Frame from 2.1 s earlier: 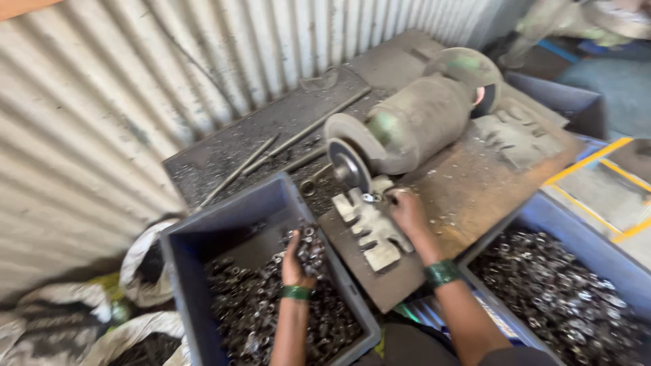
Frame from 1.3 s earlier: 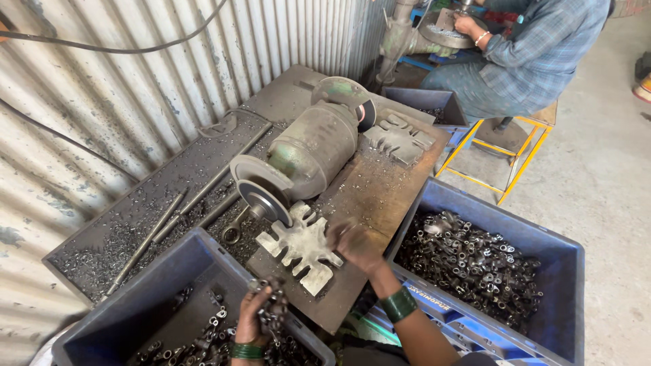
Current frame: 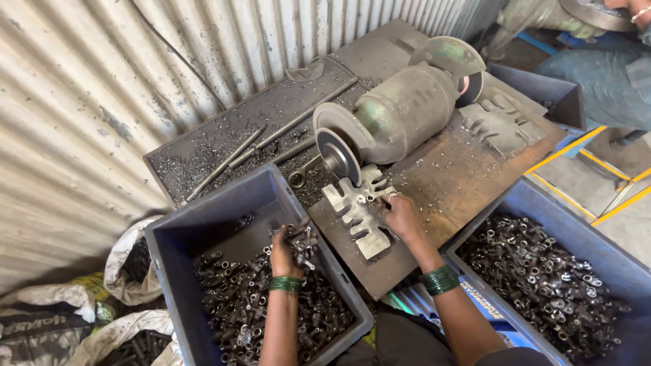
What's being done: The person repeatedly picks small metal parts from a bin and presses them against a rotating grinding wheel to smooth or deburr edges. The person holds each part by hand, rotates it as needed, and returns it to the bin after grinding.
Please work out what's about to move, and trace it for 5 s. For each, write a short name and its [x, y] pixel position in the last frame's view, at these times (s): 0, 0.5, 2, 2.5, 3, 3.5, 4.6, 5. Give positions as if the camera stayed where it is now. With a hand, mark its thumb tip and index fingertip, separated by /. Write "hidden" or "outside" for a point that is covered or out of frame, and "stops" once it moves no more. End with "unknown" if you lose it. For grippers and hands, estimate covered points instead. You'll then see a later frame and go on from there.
small metal rocker arm: [376, 200] [373, 191] [404, 196] hidden hidden hidden hidden hidden
small metal rocker arm: hidden hidden hidden [341, 243] [383, 193] [379, 183] [384, 184] [492, 195]
handful of small metal parts: [302, 245] [296, 242] [309, 248] [331, 256] [307, 240] [302, 240] [309, 244] [308, 231]
left hand: [282, 223]/[293, 222] [281, 223]/[284, 217] [299, 223]/[300, 221] [335, 228]/[338, 229] [294, 223]/[300, 222] [293, 227]/[290, 219] [305, 223]/[301, 216] [327, 226]/[312, 225]
right hand: [378, 207]/[377, 199] [370, 190]/[378, 182] [396, 200]/[403, 191] [359, 261]/[350, 232] [386, 200]/[390, 193] [376, 185]/[383, 173] [376, 192]/[383, 183] [478, 200]/[478, 192]

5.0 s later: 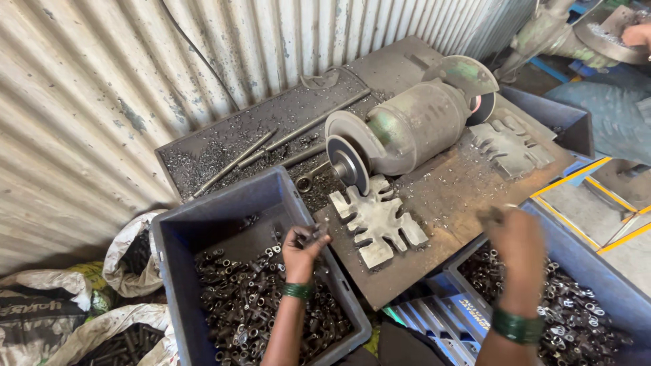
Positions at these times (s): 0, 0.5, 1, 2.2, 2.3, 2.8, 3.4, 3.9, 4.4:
small metal rocker arm: hidden [359, 235] [385, 199] [381, 200] [386, 197] [377, 196] [389, 201] hidden hidden
small metal rocker arm: hidden hidden hidden hidden hidden hidden hidden [362, 238] [390, 206]
handful of small metal parts: [307, 238] [325, 246] [300, 249] [303, 248] [303, 249] [303, 251] [308, 250] [324, 242] [295, 249]
left hand: [326, 235]/[312, 233] [343, 243]/[332, 243] [287, 230]/[291, 228] [289, 224]/[298, 221] [290, 224]/[296, 220] [291, 223]/[300, 221] [299, 225]/[307, 219] [346, 251]/[330, 223] [289, 221]/[293, 224]
right hand: [478, 221]/[479, 213] [360, 237]/[356, 234] [380, 205]/[384, 197] [377, 204]/[388, 197] [379, 204]/[387, 195] [375, 198]/[382, 191] [388, 201]/[388, 192] [366, 244]/[361, 234] [383, 210]/[383, 205]

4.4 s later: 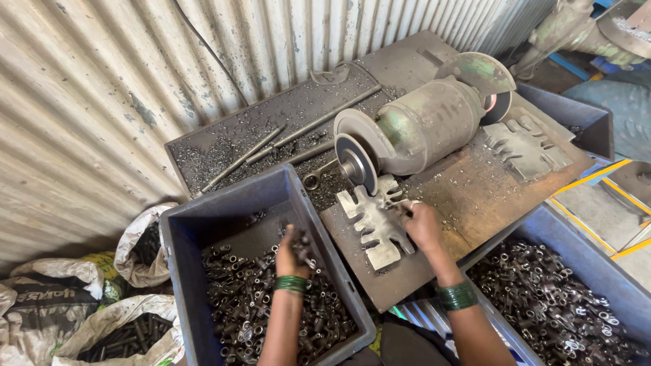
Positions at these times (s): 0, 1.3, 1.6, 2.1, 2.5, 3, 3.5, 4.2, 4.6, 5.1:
small metal rocker arm: [398, 207] [390, 199] [392, 198] [389, 200] [385, 197] [398, 198] hidden hidden hidden hidden
small metal rocker arm: hidden hidden hidden hidden hidden [310, 236] [334, 245] [392, 203] [386, 197] [388, 194]
handful of small metal parts: [301, 248] [303, 247] [301, 245] [304, 244] [304, 243] [311, 245] [326, 254] [315, 249] [310, 249] [307, 246]
left hand: [295, 220]/[300, 223] [288, 224]/[298, 231] [288, 228]/[296, 229] [288, 220]/[298, 225] [286, 220]/[298, 223] [301, 222]/[306, 225] [331, 226]/[333, 227] [306, 223]/[313, 229] [301, 222]/[308, 228] [298, 227]/[301, 222]
right hand: [391, 212]/[391, 206] [384, 195]/[388, 186] [388, 200]/[394, 190] [392, 203]/[390, 189] [387, 195]/[390, 185] [397, 196]/[400, 182] [370, 250]/[370, 229] [385, 205]/[392, 196] [383, 194]/[389, 184] [380, 194]/[389, 184]

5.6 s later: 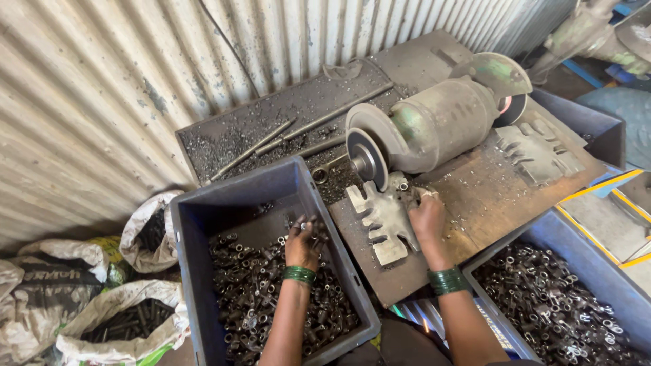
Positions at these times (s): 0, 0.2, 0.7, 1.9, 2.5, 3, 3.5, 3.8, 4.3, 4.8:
small metal rocker arm: [408, 191] [408, 195] [481, 227] hidden hidden hidden hidden hidden hidden hidden
small metal rocker arm: hidden hidden [340, 236] [396, 196] [398, 196] [402, 199] [436, 215] hidden hidden hidden
small metal rocker arm: hidden hidden hidden hidden hidden hidden hidden hidden [373, 246] [403, 197]
handful of small metal parts: [311, 232] [312, 230] [331, 240] hidden hidden hidden hidden hidden hidden hidden
handful of small metal parts: hidden hidden hidden hidden [283, 223] [308, 228] [319, 234] [340, 249] [339, 249] [307, 246]
left hand: [310, 221]/[304, 210] [311, 217]/[308, 206] [337, 220]/[337, 213] [302, 216]/[281, 196] [281, 196]/[279, 194] [304, 212]/[302, 198] [328, 231]/[321, 214] [358, 254]/[354, 239] [364, 252]/[360, 239] [291, 221]/[301, 224]
right hand: [409, 190]/[412, 177] [418, 203]/[415, 186] [473, 232]/[473, 223] [388, 194]/[394, 186] [393, 193]/[400, 188] [396, 193]/[406, 183] [436, 225]/[440, 213] [418, 246]/[405, 231] [368, 252]/[364, 246] [397, 199]/[404, 192]

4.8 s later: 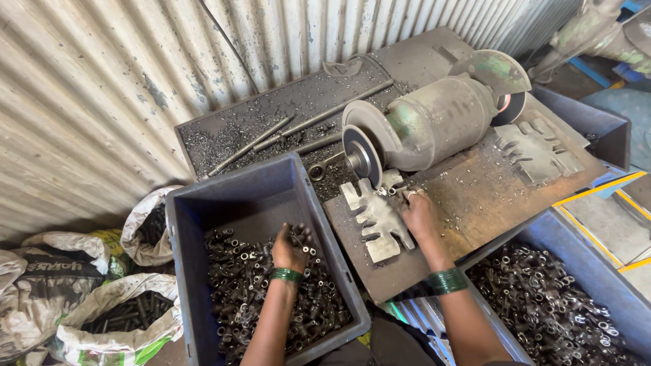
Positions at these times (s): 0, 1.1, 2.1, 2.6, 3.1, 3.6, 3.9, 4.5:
small metal rocker arm: hidden hidden [290, 227] [297, 223] [328, 245] [388, 217] [397, 200] [394, 189]
left hand: [284, 216]/[294, 219] [289, 223]/[290, 215] [297, 220]/[292, 205] [301, 216]/[297, 203] [329, 218]/[321, 231] [320, 208]/[304, 211] [303, 247]/[283, 228] [287, 232]/[283, 222]
right hand: [390, 196]/[397, 189] [388, 190]/[396, 181] [393, 204]/[392, 192] [388, 195]/[393, 188] [428, 219]/[421, 209] [384, 221]/[383, 211] [393, 205]/[403, 197] [392, 191]/[397, 182]

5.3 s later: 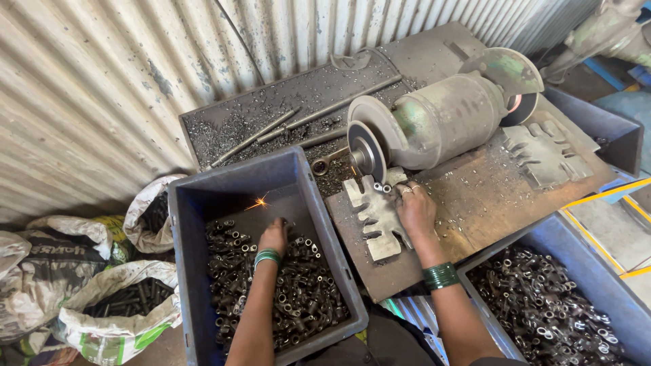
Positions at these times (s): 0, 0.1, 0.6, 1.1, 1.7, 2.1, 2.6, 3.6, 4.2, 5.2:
small metal rocker arm: [389, 189] [392, 189] [386, 194] [395, 191] [512, 236] hidden hidden hidden hidden hidden
small metal rocker arm: hidden hidden hidden hidden hidden [364, 242] [404, 207] [393, 189] stops
handful of small metal parts: [286, 227] [276, 221] [286, 216] [312, 234] [330, 242] [339, 239] hidden hidden hidden hidden
handful of small metal parts: hidden hidden hidden hidden hidden hidden hidden [225, 220] [297, 227] [304, 227]
left hand: [292, 214]/[286, 211] [279, 206]/[278, 206] [282, 205]/[281, 191] [307, 218]/[315, 205] [333, 221]/[336, 219] [358, 228]/[353, 228] [249, 203]/[213, 190] [200, 186]/[207, 187] [285, 204]/[292, 198] [285, 213]/[294, 209]
right hand: [390, 190]/[395, 178] [389, 190]/[398, 181] [387, 203]/[389, 191] [387, 195]/[396, 188] [487, 239]/[497, 230] [364, 247]/[362, 229] [398, 211]/[404, 204] [392, 190]/[399, 182] [389, 189]/[398, 180] [395, 188]/[399, 179]

